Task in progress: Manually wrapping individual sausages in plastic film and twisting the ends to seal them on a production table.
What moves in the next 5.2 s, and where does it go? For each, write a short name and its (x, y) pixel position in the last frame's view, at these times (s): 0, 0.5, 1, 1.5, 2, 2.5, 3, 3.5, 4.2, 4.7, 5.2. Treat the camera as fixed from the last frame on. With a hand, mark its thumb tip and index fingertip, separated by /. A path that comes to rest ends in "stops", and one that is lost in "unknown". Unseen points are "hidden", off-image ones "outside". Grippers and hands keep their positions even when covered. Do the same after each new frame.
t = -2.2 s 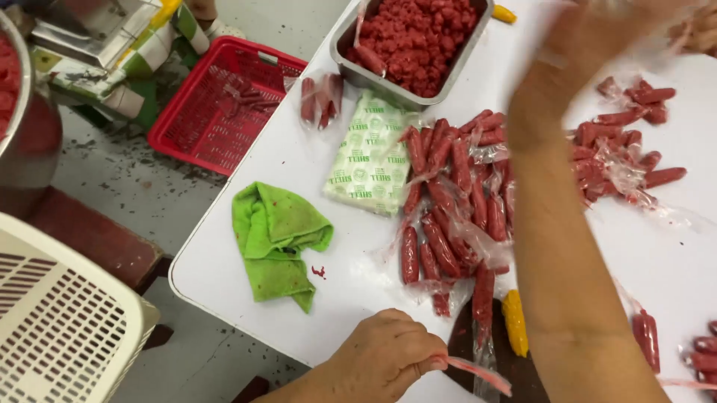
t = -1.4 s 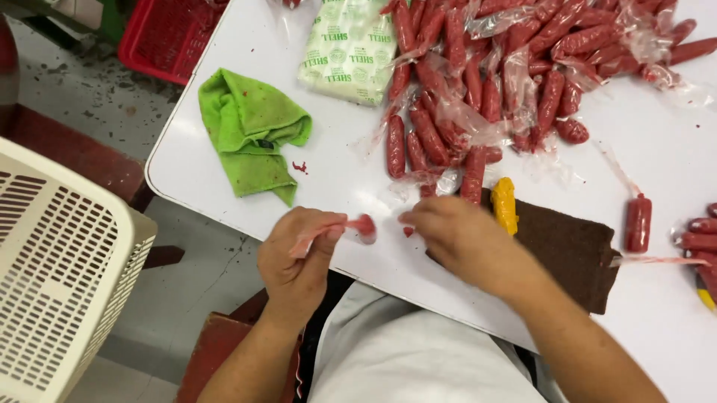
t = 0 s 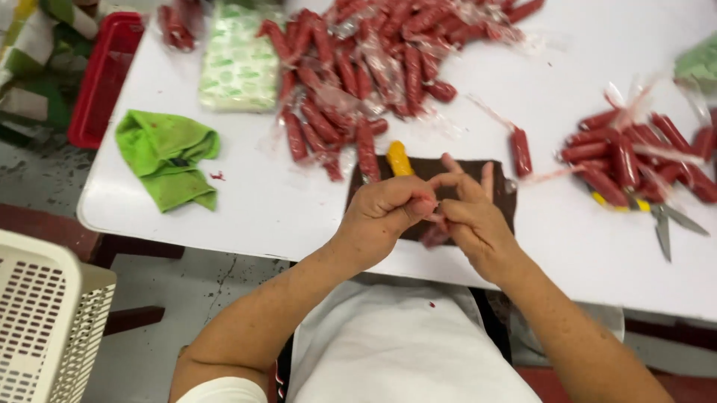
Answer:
red sausage in plastic film: (436, 232) (451, 235) (429, 229) (446, 233) (458, 232) (469, 229) hidden hidden hidden hidden hidden
red sausage in plastic film: (366, 151) (366, 151) (366, 151) (366, 151) (366, 151) (366, 151) (366, 151) (364, 140) (400, 226) (409, 217) (472, 190)
left hand: (429, 202)/(436, 206) (406, 282)/(413, 295) (456, 250)/(464, 263) (440, 225)/(436, 235) (466, 234)/(456, 222) (474, 223)/(480, 225) (394, 129)/(405, 89) (331, 173)/(333, 146) (423, 149)/(414, 187) (412, 126)/(406, 178) (415, 170)/(395, 156)
right hand: (447, 226)/(441, 238) (416, 281)/(416, 281) (465, 233)/(464, 234) (474, 220)/(457, 234) (456, 233)/(455, 224) (468, 231)/(446, 197) (631, 115)/(607, 123) (378, 187)/(362, 185) (407, 217)/(395, 227) (415, 212)/(403, 213) (503, 175)/(500, 178)

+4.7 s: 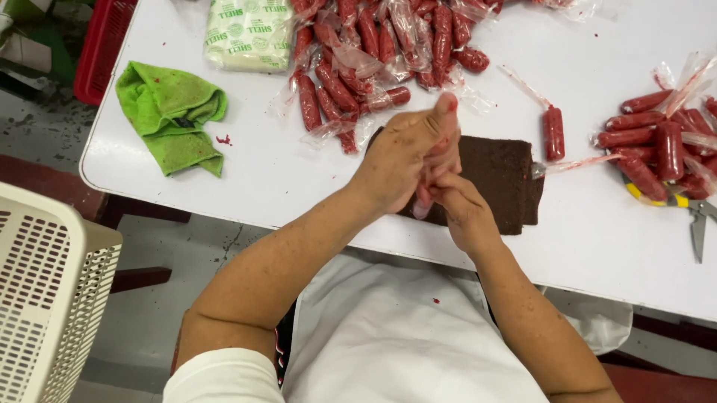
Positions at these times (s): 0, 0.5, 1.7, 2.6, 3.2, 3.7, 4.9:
red sausage in plastic film: (426, 196) (502, 167) (514, 170) (463, 205) (446, 224) (484, 176) (491, 205)
yellow-handled pricking tool: (422, 131) (424, 128) (517, 155) (402, 126) stops
left hand: (445, 92)/(431, 152) (435, 145)/(414, 129) (524, 150)/(539, 123) (417, 271)/(422, 275) (449, 233)/(454, 238) (478, 183)/(466, 204) (496, 139)/(496, 148)
right hand: (432, 191)/(419, 190) (532, 156)/(529, 158) (525, 162)/(516, 149) (427, 266)/(424, 255) (472, 225)/(471, 219) (486, 204)/(482, 201) (489, 184)/(470, 203)

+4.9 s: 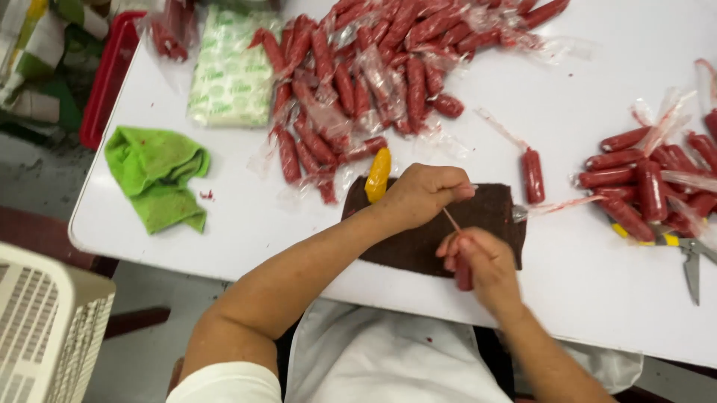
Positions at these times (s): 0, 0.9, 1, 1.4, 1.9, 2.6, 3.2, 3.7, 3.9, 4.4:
red sausage in plastic film: (416, 92) (468, 211) (471, 226) (437, 251) (445, 366) (416, 229) (435, 259) (428, 262) (424, 249) (429, 292)
left hand: (471, 193)/(472, 201) (501, 143)/(505, 167) (511, 175)/(509, 200) (392, 280)/(406, 282) (406, 349)/(399, 357) (449, 265)/(447, 273) (438, 241)/(432, 258) (433, 273)/(423, 254) (421, 280)/(403, 242) (449, 258)/(435, 262)
right hand: (468, 236)/(451, 254) (477, 202)/(460, 210) (472, 222)/(456, 234) (417, 288)/(413, 282) (448, 389)/(455, 394) (445, 241)/(445, 240) (438, 267)/(440, 262) (434, 261)/(425, 252) (418, 253)/(434, 238) (446, 278)/(427, 278)

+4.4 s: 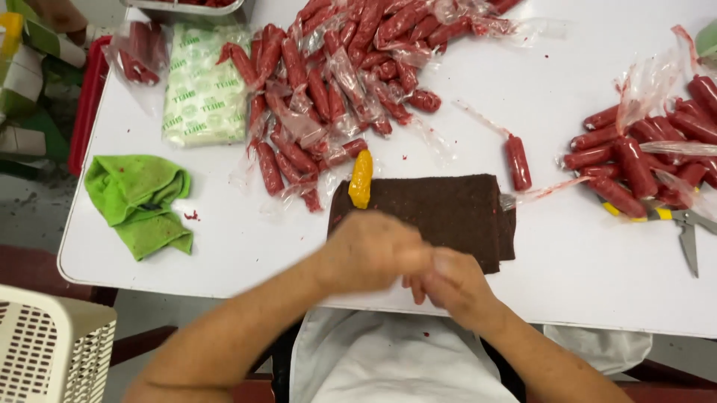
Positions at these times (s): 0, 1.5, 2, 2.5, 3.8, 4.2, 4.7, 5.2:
red sausage in plastic film: (390, 103) (424, 257) (431, 392) (434, 251) (428, 236) (455, 277) hidden hidden
red sausage in plastic film: (422, 100) (422, 100) (422, 100) (422, 100) (422, 100) (422, 100) (431, 148) (442, 206)
left hand: (431, 252)/(418, 256) (397, 312)/(404, 323) (408, 334)/(413, 336) (443, 272)/(437, 288) (435, 285)/(421, 235) (439, 265)/(461, 268) (434, 114)/(434, 97) (437, 161)/(439, 165)
right hand: (431, 271)/(414, 272) (401, 305)/(395, 294) (476, 382)/(472, 391) (449, 260)/(450, 256) (434, 238)/(436, 232) (437, 259)/(421, 247) (592, 174)/(632, 124) (431, 203)/(431, 177)

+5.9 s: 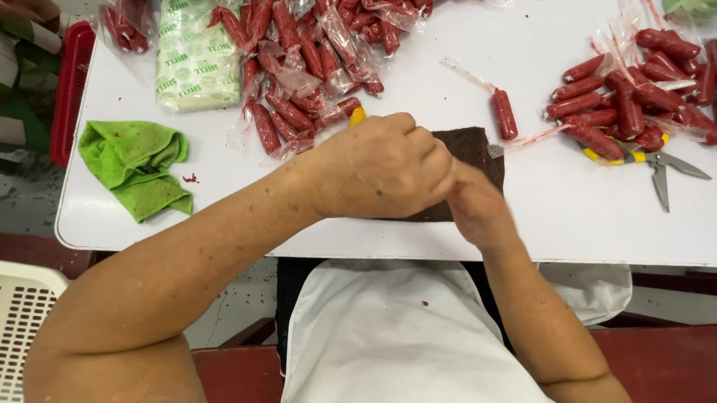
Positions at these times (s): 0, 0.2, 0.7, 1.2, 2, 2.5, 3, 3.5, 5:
red sausage in plastic film: (422, 186) (417, 197) (408, 204) (378, 218) (386, 302) (396, 197) (421, 210) (416, 192) hidden
red sausage in plastic film: (266, 128) (266, 128) (266, 128) (266, 128) (266, 128) (266, 128) (266, 128) (266, 128) (382, 198)
left hand: (449, 174)/(428, 164) (431, 157)/(395, 161) (395, 172)/(395, 170) (313, 240)/(352, 251) (376, 266)/(382, 267) (426, 213)/(420, 224) (428, 217)/(416, 206) (417, 209)/(397, 176) (377, 213)/(377, 187)
right hand: (440, 185)/(429, 197) (432, 182)/(434, 196) (421, 208)/(417, 211) (368, 253)/(362, 252) (408, 282)/(402, 280) (415, 190)/(414, 186) (422, 220)/(419, 219) (416, 197)/(432, 186) (387, 254)/(358, 225)

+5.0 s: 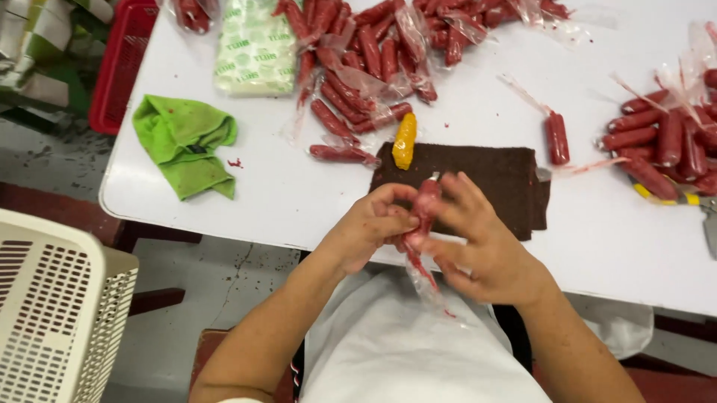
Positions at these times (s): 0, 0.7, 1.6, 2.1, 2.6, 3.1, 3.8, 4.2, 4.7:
red sausage in plastic film: (423, 210) (456, 217) (471, 210) (508, 186) (505, 182) (512, 185) (478, 205) (489, 303) (474, 194)
yellow-handled pricking tool: (404, 141) (404, 141) (404, 141) (409, 132) (465, 190) (477, 187) (400, 115) stops
left hand: (418, 225)/(419, 199) (485, 193)/(498, 200) (504, 189)/(504, 204) (426, 144)/(409, 108) (445, 206)/(457, 186) (461, 199)/(473, 180) (450, 242)/(457, 263) (462, 272)/(458, 284) (492, 222)/(482, 242)
right hand: (432, 270)/(409, 238) (455, 209)/(440, 221) (464, 213)/(454, 222) (553, 172)/(550, 184) (554, 173)/(552, 176) (555, 178)/(553, 180) (440, 243)/(437, 238) (517, 313)/(500, 314) (490, 203)/(486, 200)

